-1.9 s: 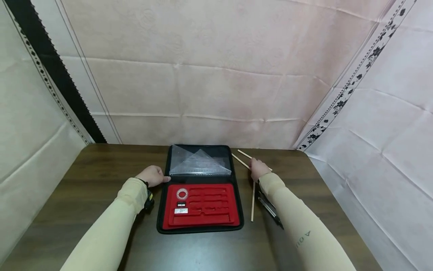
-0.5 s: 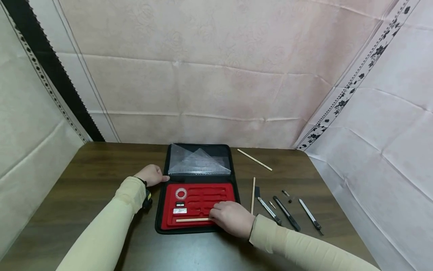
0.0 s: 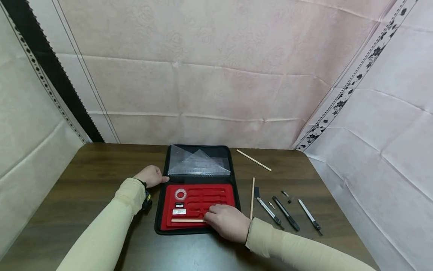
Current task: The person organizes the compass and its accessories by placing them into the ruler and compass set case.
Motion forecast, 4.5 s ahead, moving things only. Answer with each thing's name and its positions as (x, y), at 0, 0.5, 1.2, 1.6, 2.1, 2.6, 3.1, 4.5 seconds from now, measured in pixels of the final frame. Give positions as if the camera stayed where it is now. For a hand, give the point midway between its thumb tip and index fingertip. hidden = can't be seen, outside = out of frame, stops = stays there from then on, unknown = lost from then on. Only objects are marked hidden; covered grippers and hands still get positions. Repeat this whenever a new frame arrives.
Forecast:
wooden pencil: (252, 198) (252, 198) (252, 198) (252, 198) (254, 200) (249, 191) (250, 188) (197, 221)
right hand: (204, 224) (207, 223) (205, 225) (219, 204) (249, 190) (249, 193) (249, 190) (201, 222)

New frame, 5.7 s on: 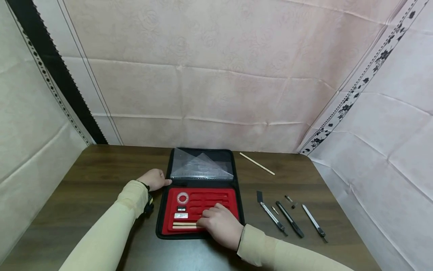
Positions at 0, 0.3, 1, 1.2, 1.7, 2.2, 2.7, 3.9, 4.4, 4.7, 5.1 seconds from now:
wooden pencil: (257, 163) (257, 163) (257, 163) (257, 163) (257, 163) (257, 163) (255, 163) (260, 167) (211, 196) (198, 218) (200, 221)
right hand: (197, 228) (195, 230) (209, 229) (210, 229) (216, 229) (234, 178) (254, 163) (261, 169) (213, 198) (201, 221) (202, 223)

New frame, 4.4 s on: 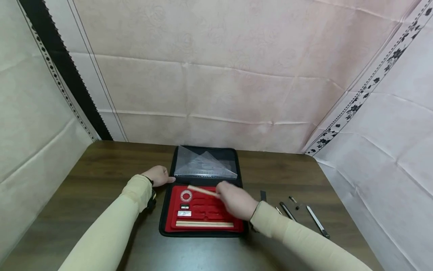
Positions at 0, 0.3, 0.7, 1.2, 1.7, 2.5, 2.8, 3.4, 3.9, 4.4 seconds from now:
wooden pencil: (214, 195) (201, 217) (203, 219) stops
right hand: (216, 197) (204, 220) (205, 221) (205, 221) (204, 225) (216, 229) (217, 229) (224, 228) (230, 209) (262, 191)

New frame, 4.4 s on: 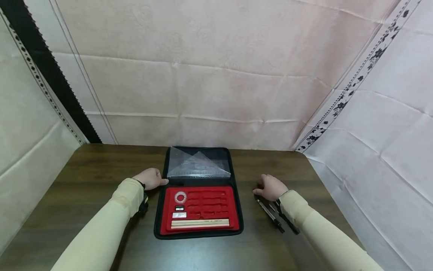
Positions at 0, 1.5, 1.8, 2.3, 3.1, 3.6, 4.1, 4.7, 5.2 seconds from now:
small flat black case: (258, 189) (229, 146) (227, 151) (226, 157) (229, 153) (227, 153) (225, 157) stops
right hand: (255, 189) (227, 147) (225, 152) (225, 157) (230, 150) (227, 150) (225, 157) (226, 160) (226, 160)

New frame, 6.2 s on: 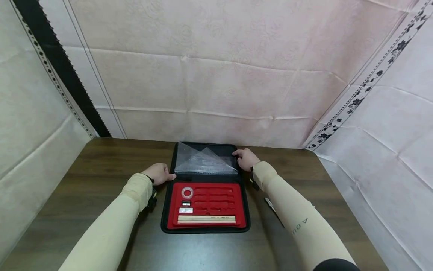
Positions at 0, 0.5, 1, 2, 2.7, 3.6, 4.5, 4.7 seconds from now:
silver compass with black top: (272, 209) (272, 209) (278, 214) (275, 213) (217, 195) (208, 196) stops
right hand: (234, 156) (248, 169) (266, 199) (274, 214) (218, 197) (206, 197) (211, 203) (210, 203)

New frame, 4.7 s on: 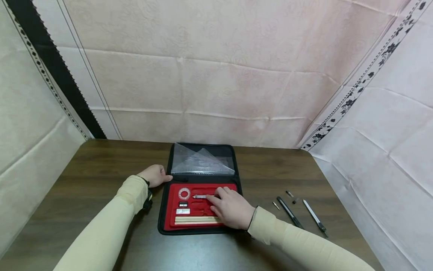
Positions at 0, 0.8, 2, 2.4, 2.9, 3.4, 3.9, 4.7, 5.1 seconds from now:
black mechanical pencil: (290, 213) (290, 213) (297, 224) (288, 204) (283, 202) (278, 194) (229, 189) (200, 190) (200, 190)
right hand: (207, 204) (211, 208) (279, 205) (286, 206) (288, 206) (278, 198) (228, 192) (204, 194) (203, 196)

